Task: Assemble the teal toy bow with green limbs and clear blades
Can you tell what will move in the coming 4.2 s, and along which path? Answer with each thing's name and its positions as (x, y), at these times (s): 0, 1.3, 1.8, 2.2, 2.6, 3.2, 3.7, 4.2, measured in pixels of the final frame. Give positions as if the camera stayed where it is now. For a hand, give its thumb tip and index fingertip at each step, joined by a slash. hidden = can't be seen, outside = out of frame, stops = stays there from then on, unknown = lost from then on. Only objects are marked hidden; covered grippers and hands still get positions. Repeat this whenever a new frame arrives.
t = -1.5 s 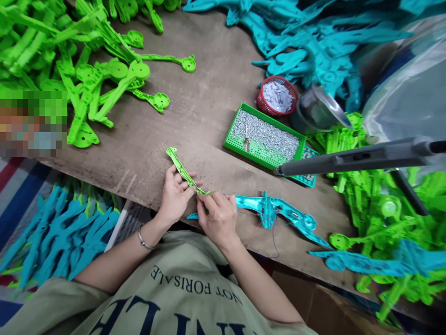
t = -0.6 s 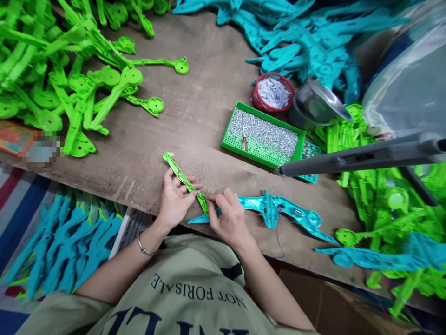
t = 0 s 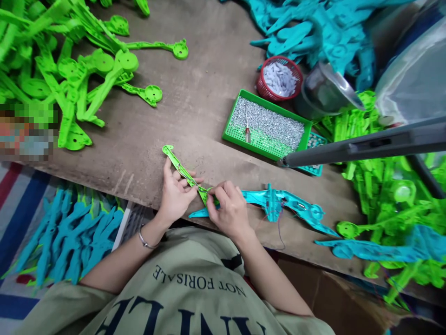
left hand: (201, 187)/(172, 154) (219, 215)/(221, 186) (216, 213)/(223, 199) (219, 211)/(228, 194) stops
right hand: (210, 193)/(209, 197) (222, 194)/(219, 198) (228, 191)/(224, 193) (238, 198)/(232, 194) (239, 194)/(235, 196) (250, 195)/(239, 198) (255, 194)/(249, 197) (257, 197)/(250, 199)

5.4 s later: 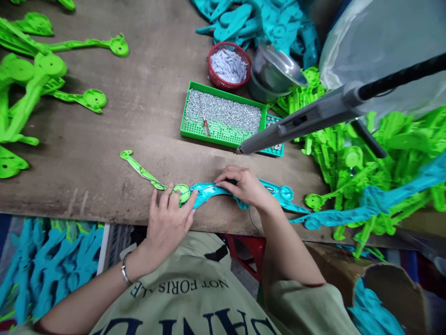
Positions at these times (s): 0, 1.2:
right hand: (217, 181)/(213, 185) (220, 196)/(206, 189)

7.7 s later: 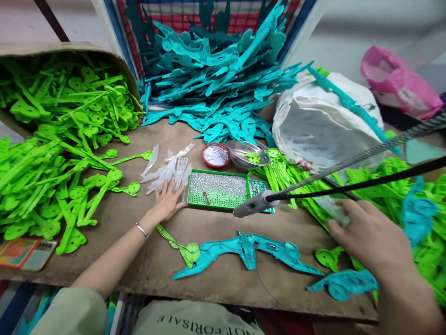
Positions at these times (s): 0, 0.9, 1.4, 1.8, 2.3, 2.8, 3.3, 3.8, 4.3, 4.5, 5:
green limb half with wire: (174, 244) (174, 244) (174, 244) (174, 244) (170, 244) (169, 242) stops
clear plastic blade: hidden (163, 285) (158, 252) (159, 247) (166, 248) (166, 246) (168, 247) (168, 246) (167, 247) (166, 247) (172, 251)
left hand: (186, 203)/(184, 186) (159, 284)/(162, 266) (161, 249)/(154, 239) (161, 245)/(149, 225) (167, 245)/(146, 220) (168, 244)/(147, 220) (163, 239)/(152, 219) (156, 233)/(152, 217) (156, 234)/(150, 217) (156, 239)/(153, 220) (173, 261)/(177, 247)

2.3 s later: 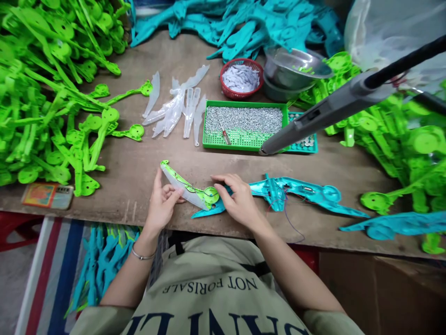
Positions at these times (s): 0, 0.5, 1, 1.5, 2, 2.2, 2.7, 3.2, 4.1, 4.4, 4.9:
green limb half with wire: (188, 185) (186, 183) (186, 183) (184, 180) (184, 180) (183, 179) (186, 179) (186, 177) (170, 178) stops
clear plastic blade: (183, 192) (183, 190) (188, 192) (188, 192) (187, 194) (185, 193) (191, 196) (191, 196) (191, 193) (184, 190) (184, 190)
left hand: (184, 188)/(159, 166) (186, 187)/(160, 167) (179, 184)/(165, 165) (171, 178)/(164, 163) (171, 179)/(162, 163) (172, 184)/(166, 165) (193, 204)/(195, 191) (192, 200)/(194, 192) (166, 163)/(170, 153) (138, 105)/(141, 96) (138, 89)/(136, 85)
right hand: (216, 184)/(208, 180) (203, 189)/(197, 185) (197, 196)/(194, 191) (197, 198)/(194, 191) (197, 197)/(195, 191) (198, 196)/(195, 191) (205, 186)/(199, 185) (203, 189)/(199, 192) (204, 185)/(202, 188) (215, 181)/(213, 182) (230, 179)/(227, 182)

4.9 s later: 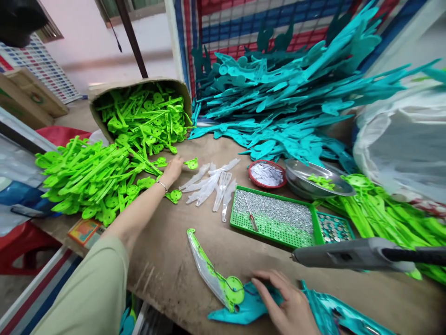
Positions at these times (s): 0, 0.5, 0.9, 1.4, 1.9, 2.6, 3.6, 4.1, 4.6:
clear plastic blade: (206, 274) (206, 274) (206, 274) (206, 274) (206, 274) (206, 274) (201, 274) (202, 275) (197, 265)
green limb cover half: (174, 165) (200, 283) (198, 333) (189, 307) (202, 258) (204, 258) (210, 271) (209, 269) (206, 265)
left hand: (186, 166)/(185, 162) (201, 279)/(211, 278) (192, 333)/(189, 323) (184, 298)/(187, 279) (184, 226)/(183, 223) (191, 231)/(187, 224) (192, 231)/(189, 228) (193, 240)/(189, 235) (220, 280)/(211, 268)
right hand: (255, 278)/(251, 278) (265, 329)/(253, 317) outside outside/(199, 324) (211, 276)/(204, 265) (213, 277)/(207, 268) (195, 257)/(194, 245) (191, 259)/(190, 255) (208, 270)/(205, 265)

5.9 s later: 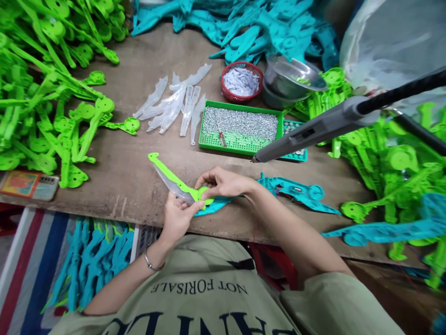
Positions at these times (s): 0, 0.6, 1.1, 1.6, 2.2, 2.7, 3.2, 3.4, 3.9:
teal toy bow body: (268, 186) (275, 184) (258, 188) (265, 184) (257, 190) (278, 184) (269, 187) (263, 185) (280, 187)
clear plastic blade: (171, 185) (180, 181) (186, 172) (189, 166) (186, 179) (193, 169) (189, 173) (184, 182) (179, 192)
green limb cover half: (180, 184) (188, 176) (193, 167) (196, 162) (192, 172) (200, 164) (197, 169) (190, 176) (186, 186)
left hand: (207, 202)/(189, 189) (206, 205)/(211, 191) (202, 224)/(219, 188) (208, 231)/(221, 180) (199, 210)/(215, 187) (208, 226)/(225, 182) (205, 225)/(220, 185) (199, 213)/(213, 191) (209, 205)/(208, 191)
right hand: (200, 202)/(196, 192) (209, 192)/(202, 186) (220, 179)/(210, 180) (225, 171)/(215, 174) (217, 181)/(209, 183) (226, 170)/(222, 174) (222, 175)/(219, 178) (213, 182)/(209, 183) (205, 194)/(200, 193)

